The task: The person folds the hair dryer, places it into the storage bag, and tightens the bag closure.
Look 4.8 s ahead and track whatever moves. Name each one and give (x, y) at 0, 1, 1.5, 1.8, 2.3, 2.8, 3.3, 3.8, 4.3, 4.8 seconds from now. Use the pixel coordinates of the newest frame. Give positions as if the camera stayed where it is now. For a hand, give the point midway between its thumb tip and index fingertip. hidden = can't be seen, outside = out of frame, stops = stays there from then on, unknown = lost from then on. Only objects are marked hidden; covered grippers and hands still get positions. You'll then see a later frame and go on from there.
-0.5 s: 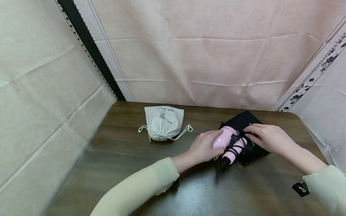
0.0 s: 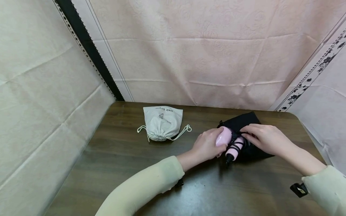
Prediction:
pink hair dryer with black cord: (229, 140) (224, 136) (224, 136) (225, 136) (224, 137) (224, 141) (222, 136) (221, 136) (222, 134) (222, 132)
black drawstring storage bag: (247, 133) (244, 130) (243, 128) (243, 127) (240, 127) (237, 129) (237, 127) (238, 127) (237, 127) (239, 128)
left hand: (223, 136) (221, 131) (220, 130) (221, 130) (220, 132) (220, 134) (218, 131) stops
right hand: (242, 135) (238, 138) (238, 139) (238, 139) (238, 137) (236, 137) (236, 140) (234, 141) (240, 142) (238, 147)

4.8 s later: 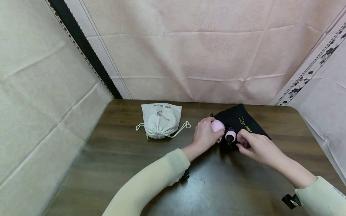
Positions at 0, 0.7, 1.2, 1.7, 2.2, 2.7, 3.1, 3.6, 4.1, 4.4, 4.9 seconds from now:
pink hair dryer with black cord: (221, 129) (220, 129) (222, 133) (219, 136) (216, 137) (214, 138) (215, 137) (214, 136) (215, 135) (215, 136) (214, 139)
left hand: (218, 125) (219, 126) (220, 129) (218, 131) (212, 135) (207, 136) (207, 134) (209, 129) (212, 128) (212, 130) (208, 125)
right hand: (238, 144) (236, 145) (231, 133) (229, 135) (228, 135) (228, 135) (227, 136) (223, 135) (220, 136) (221, 135) (226, 134)

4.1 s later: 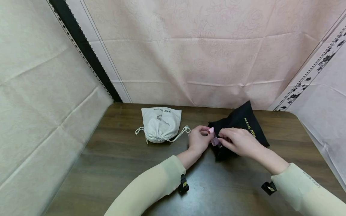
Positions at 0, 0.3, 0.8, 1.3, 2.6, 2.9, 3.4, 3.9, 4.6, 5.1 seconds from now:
pink hair dryer with black cord: (215, 139) (215, 140) (214, 143) (214, 143) (214, 143) (217, 147) (226, 134) (225, 128) (224, 132) (220, 137)
black drawstring storage bag: (241, 125) (238, 124) (236, 126) (238, 125) (234, 131) (230, 130) (226, 133) (223, 130) (223, 133) (219, 135)
left hand: (211, 132) (212, 134) (208, 129) (212, 127) (205, 135) (208, 130) (212, 119) (210, 114) (205, 118) (193, 125)
right hand: (220, 140) (221, 139) (226, 138) (224, 140) (229, 161) (240, 151) (252, 128) (248, 127) (246, 156) (247, 157)

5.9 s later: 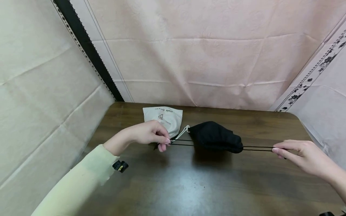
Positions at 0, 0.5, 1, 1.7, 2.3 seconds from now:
black drawstring storage bag: (215, 136) (208, 131) (207, 136) stops
left hand: (167, 145) (156, 148) (163, 143) (171, 127) (178, 136)
right hand: (274, 150) (274, 152) (265, 147) (251, 134) (242, 138)

